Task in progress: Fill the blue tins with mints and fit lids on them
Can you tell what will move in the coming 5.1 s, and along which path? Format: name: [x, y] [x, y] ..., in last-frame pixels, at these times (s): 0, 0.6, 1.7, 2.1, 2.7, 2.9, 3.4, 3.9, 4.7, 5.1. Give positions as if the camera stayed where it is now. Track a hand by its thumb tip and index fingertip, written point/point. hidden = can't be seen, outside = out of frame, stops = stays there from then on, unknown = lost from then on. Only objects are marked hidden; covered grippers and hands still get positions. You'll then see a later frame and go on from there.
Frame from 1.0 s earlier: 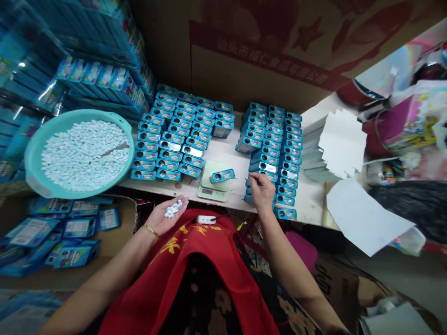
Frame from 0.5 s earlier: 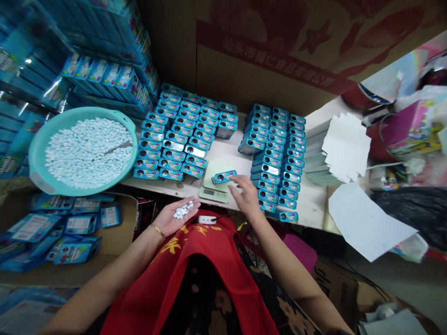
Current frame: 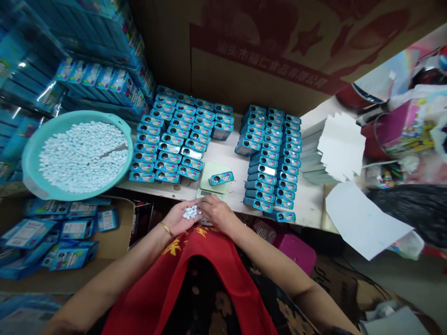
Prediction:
handful of white mints: [191, 212] [179, 210] [187, 210] [191, 202] [169, 215] [171, 214] [189, 208] [199, 197] [194, 197] [179, 212]
left hand: [196, 204]/[203, 197] [183, 203]/[188, 195] [192, 202]/[199, 195] [197, 195]/[206, 188] [172, 207]/[178, 199] [173, 207]/[179, 199] [191, 196]/[201, 193] [202, 187]/[210, 183] [197, 189]/[204, 185] [182, 203]/[187, 198]
right hand: [201, 211]/[199, 209] [240, 181]/[235, 178] [196, 209]/[190, 205] [216, 185]/[212, 184] [250, 182]/[246, 179] [247, 181]/[244, 178] [195, 210]/[191, 205] [205, 198]/[200, 193] [223, 181]/[219, 178] [242, 182]/[239, 180]

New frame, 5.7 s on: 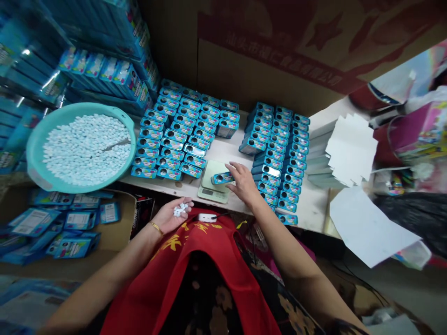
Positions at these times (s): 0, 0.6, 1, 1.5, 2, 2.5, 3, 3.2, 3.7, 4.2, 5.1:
blue mint tin: [223, 178] [226, 132] stops
blue mint tin: [254, 144] [254, 144] [244, 148] [222, 178] stops
handful of white mints: [181, 210] [178, 204] [184, 202] [187, 205] [187, 228] [208, 221] [197, 218] [194, 218] [187, 219] [194, 215] [200, 210]
left hand: [185, 201]/[190, 199] [181, 195]/[183, 192] [188, 192]/[192, 190] [191, 195]/[197, 188] [195, 220]/[200, 209] [213, 217]/[221, 203] [202, 209]/[208, 200] [198, 210]/[204, 201] [189, 213]/[190, 205] [198, 211]/[201, 199] [202, 199]/[209, 195]
right hand: [227, 185]/[225, 167] [238, 139]/[236, 132] [248, 152]/[246, 153] [197, 204]/[195, 191] [194, 224]/[188, 221] [218, 220]/[212, 221] [219, 178]/[212, 177] [223, 178]/[217, 176] [247, 187]/[242, 185] [224, 192]/[221, 180] [214, 202]/[209, 198]

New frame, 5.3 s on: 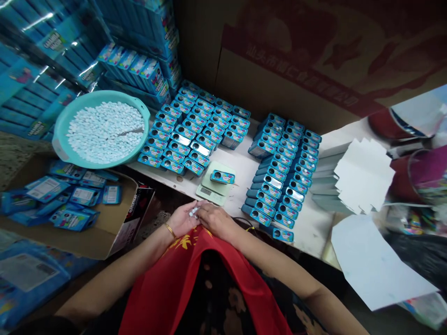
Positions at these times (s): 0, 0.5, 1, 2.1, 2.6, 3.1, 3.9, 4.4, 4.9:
blue mint tin: [223, 177] [223, 177] [223, 177] [219, 176] [228, 142] stops
blue mint tin: [265, 146] [265, 146] [265, 146] [265, 146] [265, 146] [260, 147] [243, 184] stops
handful of white mints: [193, 212] [192, 214] [193, 218] [193, 212] [183, 208] hidden hidden [205, 205] [205, 202]
left hand: [198, 202]/[205, 201] [196, 206]/[201, 204] [197, 205]/[205, 209] [198, 202]/[202, 205] [188, 199]/[191, 200] [210, 178]/[214, 172] [212, 189]/[214, 187] [209, 199]/[212, 197] [209, 195]/[215, 196]
right hand: [198, 219]/[195, 216] [222, 180]/[219, 177] [199, 221]/[198, 220] [217, 191]/[214, 177] [238, 144]/[237, 138] [260, 151]/[260, 149] [243, 185]/[240, 186] unknown

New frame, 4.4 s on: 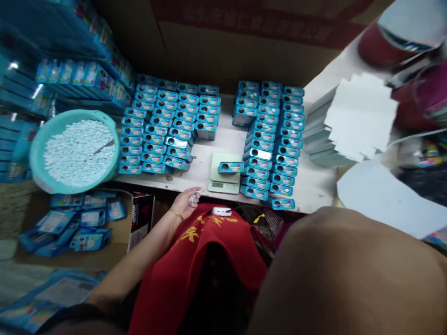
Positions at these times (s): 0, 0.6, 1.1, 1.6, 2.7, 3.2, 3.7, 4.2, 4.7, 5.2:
handful of white mints: hidden hidden hidden hidden hidden [76, 162] [135, 177] [199, 194] [204, 185] [188, 195]
left hand: [195, 191]/[197, 189] [193, 187]/[199, 187] [204, 194]/[210, 199] [221, 175]/[225, 168] [107, 161]/[98, 161] [78, 157]/[80, 162] unknown

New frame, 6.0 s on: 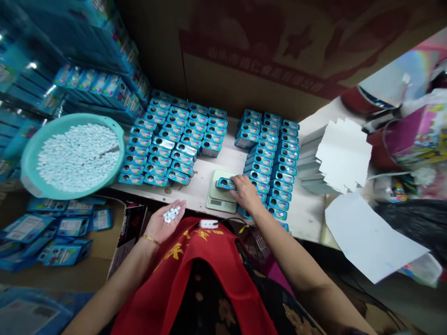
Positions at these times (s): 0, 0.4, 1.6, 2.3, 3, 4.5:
blue mint tin: [226, 183] [205, 153] stops
handful of white mints: [171, 214] [166, 212] [187, 218] [192, 225] [195, 208] [190, 221]
left hand: [172, 207]/[177, 198] [166, 205]/[170, 196] [190, 206]/[197, 206] [197, 213]/[201, 213] [200, 198]/[206, 196] [193, 212]/[199, 208]
right hand: [230, 188]/[228, 177] [210, 157]/[209, 147] [194, 222]/[188, 212] [197, 226]/[194, 224] [222, 187]/[217, 184] [211, 226]/[208, 226]

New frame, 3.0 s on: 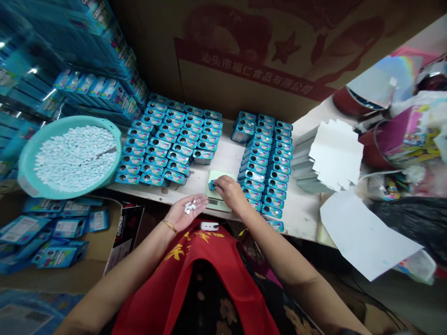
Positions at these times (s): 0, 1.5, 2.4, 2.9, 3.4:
blue mint tin: [217, 185] [217, 185] [196, 161] stops
blue mint tin: [244, 129] [244, 129] [244, 129] [241, 131] [220, 184]
handful of white mints: [190, 207] [186, 220] [167, 216] [168, 218] [180, 212]
left hand: [195, 197]/[202, 195] [189, 211]/[195, 207] [170, 209]/[175, 204] [171, 210]/[174, 205] [183, 205]/[188, 202]
right hand: [217, 186]/[212, 184] [206, 224]/[202, 224] [200, 167]/[199, 156] [240, 133]/[240, 133] [224, 188]/[223, 189]

